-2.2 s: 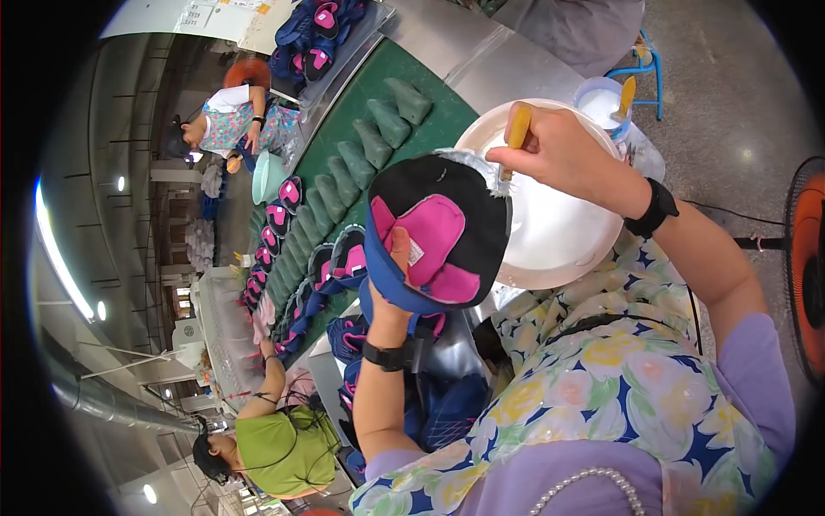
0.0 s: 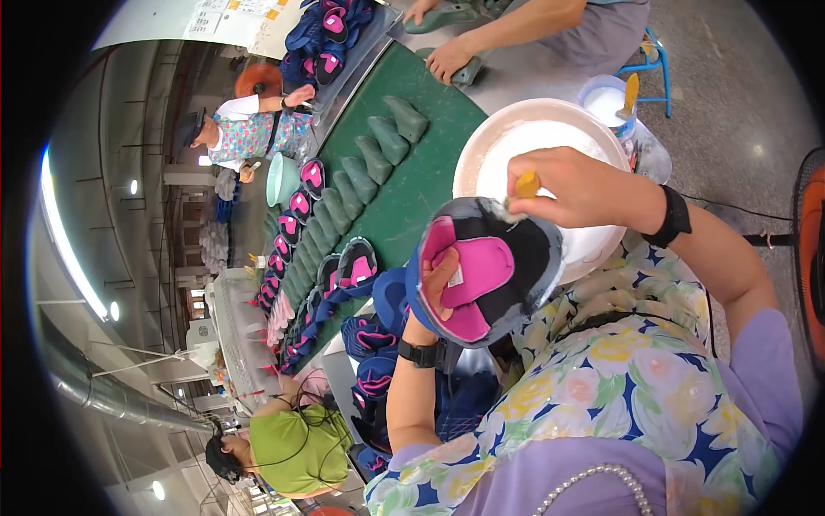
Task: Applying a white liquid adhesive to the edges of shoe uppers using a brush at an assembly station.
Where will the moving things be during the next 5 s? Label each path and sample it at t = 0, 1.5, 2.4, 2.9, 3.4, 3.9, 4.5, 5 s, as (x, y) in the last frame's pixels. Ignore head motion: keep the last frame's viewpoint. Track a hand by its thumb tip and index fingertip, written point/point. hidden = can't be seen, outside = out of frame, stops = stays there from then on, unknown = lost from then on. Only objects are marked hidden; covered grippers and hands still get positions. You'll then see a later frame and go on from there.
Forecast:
yellow-handled glue brush: (522, 193) (580, 182) (558, 168) (525, 202) (508, 130) (533, 141) (528, 161) (518, 174)
navy and pink shoe upper: (480, 271) (375, 233) (369, 240) stops
navy and pink shoe upper: hidden (448, 303) (367, 298) (318, 306) (456, 241) (442, 202) (470, 259) (499, 257)
navy and pink shoe upper: hidden hidden (383, 274) (437, 312) stops
left hand: (458, 257)/(454, 238) (382, 249)/(363, 246) (352, 300)/(337, 274) (305, 324)/(291, 304) (417, 235)/(412, 204) (426, 241)/(412, 218) (438, 260)/(449, 244) (473, 261)/(472, 246)
right hand: (518, 214)/(523, 197) (578, 178)/(582, 172) (554, 184)/(562, 172) (526, 219)/(529, 204) (506, 144)/(516, 128) (516, 140)/(538, 143) (522, 180)/(527, 162) (512, 190)/(523, 175)

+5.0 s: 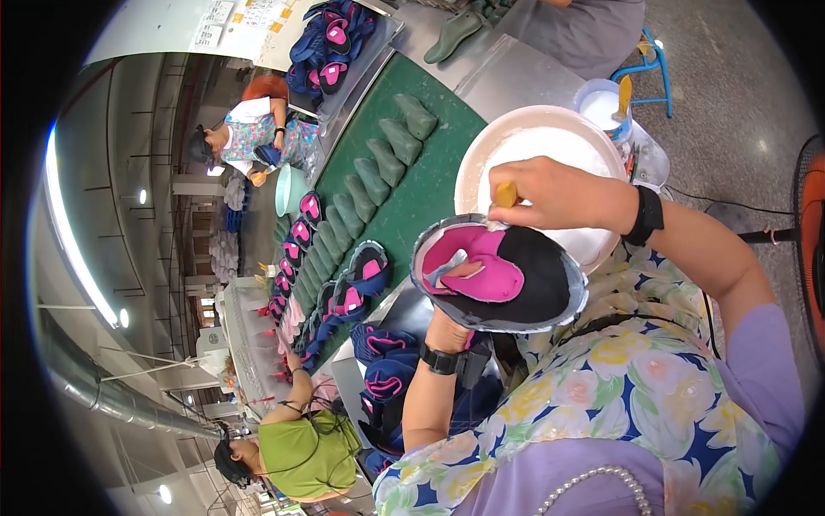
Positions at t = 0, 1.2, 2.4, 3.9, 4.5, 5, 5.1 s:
yellow-handled glue brush: (503, 203) (526, 194) (594, 163) (528, 123) (529, 158) (491, 226) (498, 188)
navy and pink shoe upper: (498, 273) (485, 277) (403, 229) hidden hidden (374, 241) (374, 241)
navy and pink shoe upper: (431, 331) (431, 331) (431, 331) (440, 211) (426, 207) (514, 283) (508, 269)
left hand: (467, 282)/(466, 268) (447, 257)/(446, 232) (399, 245)/(392, 239) (467, 236)/(459, 205) (460, 230)/(453, 202) (503, 278)/(498, 252) (498, 278)/(493, 253)
right hand: (496, 219)/(508, 203) (520, 211)/(526, 196) (589, 156)/(593, 150) (510, 139)/(533, 128) (512, 160)/(527, 166) (496, 242)/(497, 223) (498, 211)/(498, 191)

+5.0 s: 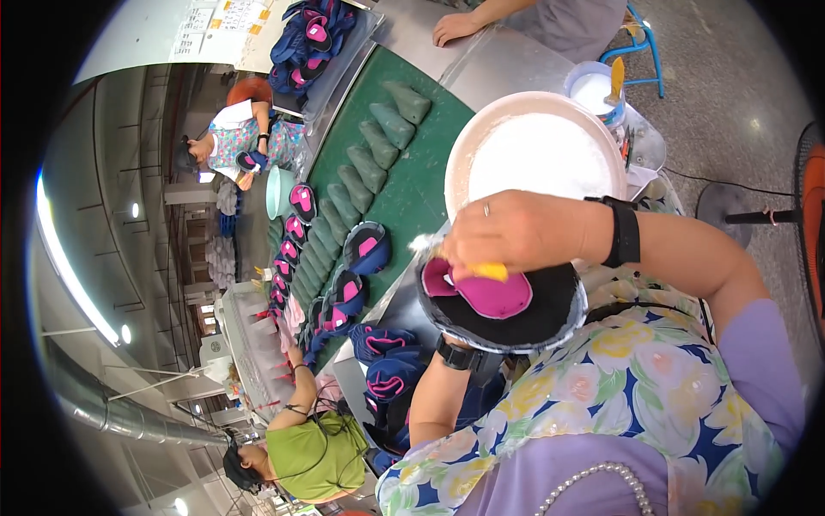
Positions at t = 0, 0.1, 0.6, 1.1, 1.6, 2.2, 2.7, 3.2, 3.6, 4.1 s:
yellow-handled glue brush: (464, 261) (471, 217) (522, 169) (528, 175) (515, 176) (512, 231) (575, 133) (575, 151) (567, 172) (592, 160)
navy and pink shoe upper: (500, 294) (493, 280) (465, 276) (487, 272) (486, 265) (428, 232) (414, 214) (369, 236) stops
navy and pink shoe upper: hidden hidden hidden hidden hidden hidden (376, 347) (376, 347) (376, 347) (377, 322)
left hand: (489, 287)/(483, 261) (484, 288)/(478, 263) (460, 285)/(453, 262) (467, 276)/(462, 256) (450, 284)/(445, 265) (428, 267)/(421, 251) (410, 228)/(405, 219) (377, 266)/(347, 270) (352, 332)/(339, 336) (384, 305)/(373, 304)
right hand: (469, 276)/(469, 258) (471, 243)/(471, 221) (528, 188)/(531, 170) (522, 195)/(534, 179) (513, 190)/(516, 173) (510, 245)/(513, 228) (574, 132)/(578, 125) (574, 144)/(576, 139) (563, 168)/(567, 163) (586, 160)/(595, 152)

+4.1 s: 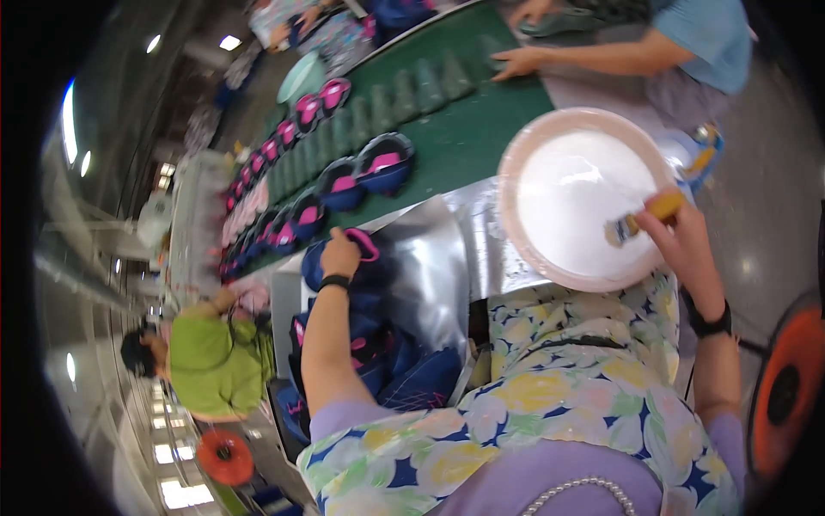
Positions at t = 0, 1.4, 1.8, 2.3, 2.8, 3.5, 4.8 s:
yellow-handled glue brush: (644, 217) (606, 157) (588, 183) (551, 247) (579, 206) (591, 185) (621, 199)
navy and pink shoe upper: (346, 258) (502, 162) (471, 160) (550, 288) (519, 249) (532, 234) (501, 226)
left hand: (349, 242)/(338, 236) (489, 166)/(510, 152) (483, 159)/(500, 146) (534, 261)/(549, 242) (501, 225)/(516, 229) (518, 223)/(542, 231) (455, 178)/(474, 164)
right hand: (641, 214)/(650, 211) (594, 148)/(604, 160) (580, 176)/(581, 185) (545, 267)/(558, 245) (565, 229)/(579, 210) (582, 205)/(592, 187) (613, 206)/(622, 196)

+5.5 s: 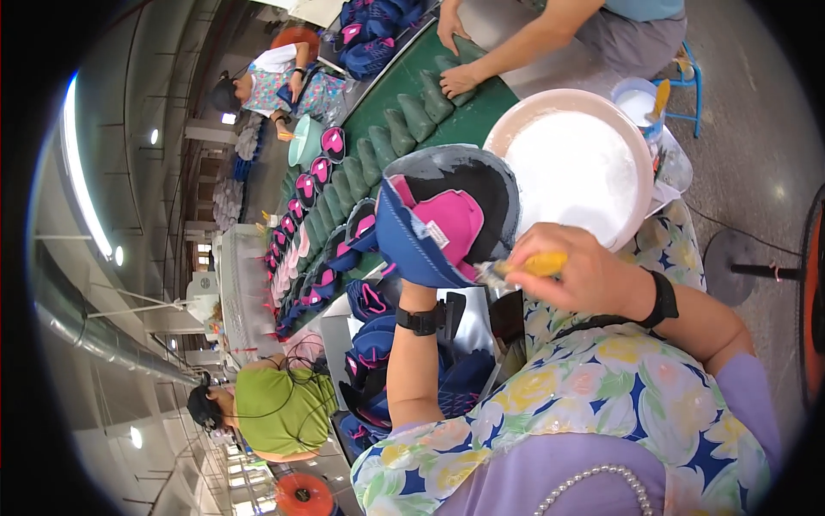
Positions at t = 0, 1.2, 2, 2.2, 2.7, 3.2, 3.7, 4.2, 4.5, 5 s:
yellow-handled glue brush: (520, 267) (603, 165) (585, 149) (552, 106) (569, 141) (572, 158) (556, 185) (566, 194) (539, 200) (570, 172)
navy and pink shoe upper: (447, 215) (379, 213) stops
navy and pink shoe upper: (370, 298) (388, 323) hidden hidden hidden (469, 184) (538, 243) (510, 248) (512, 239) (522, 244)
left hand: (402, 202)/(420, 183) (383, 310)/(376, 295) unknown
right hand: (516, 279)/(523, 264) (605, 163)/(606, 156) (578, 169)/(585, 155) (544, 120)/(552, 111) (554, 135)/(575, 139) (559, 171)/(560, 155) (550, 204)/(553, 183) (563, 213)/(562, 197) (545, 216)/(547, 199) (566, 186)/(576, 180)

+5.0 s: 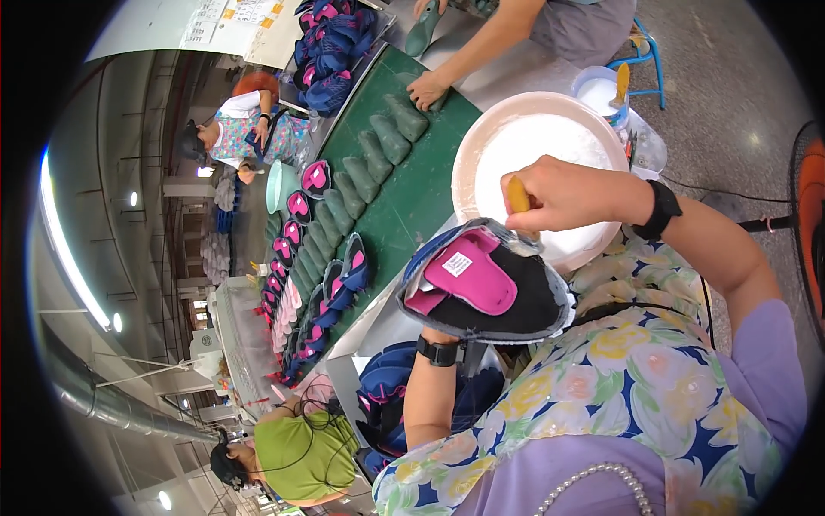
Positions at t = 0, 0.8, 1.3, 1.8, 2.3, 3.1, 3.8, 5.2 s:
yellow-handled glue brush: (520, 204) (543, 194) (544, 171) (574, 158) (559, 191) (580, 164) (524, 196) (529, 138)
navy and pink shoe upper: (485, 281) (462, 263) (416, 244) (365, 244) (367, 241) (367, 241) (367, 241) hidden
navy and pink shoe upper: hidden hidden hidden hidden (405, 370) (453, 311) (360, 340) (441, 203)
left hand: (439, 253)/(464, 236) (406, 280)/(421, 243) (384, 269)/(380, 259) (369, 270)/(363, 268) (428, 370)/(420, 342) (421, 319)/(411, 300) (339, 356)/(323, 340) (445, 210)/(437, 188)
right hand: (516, 220)/(527, 210) (539, 217)/(540, 200) (540, 171)/(545, 164) (574, 152)/(575, 148) (557, 185)/(558, 181) (575, 161)/(580, 154) (520, 206)/(528, 194) (511, 135)/(533, 132)

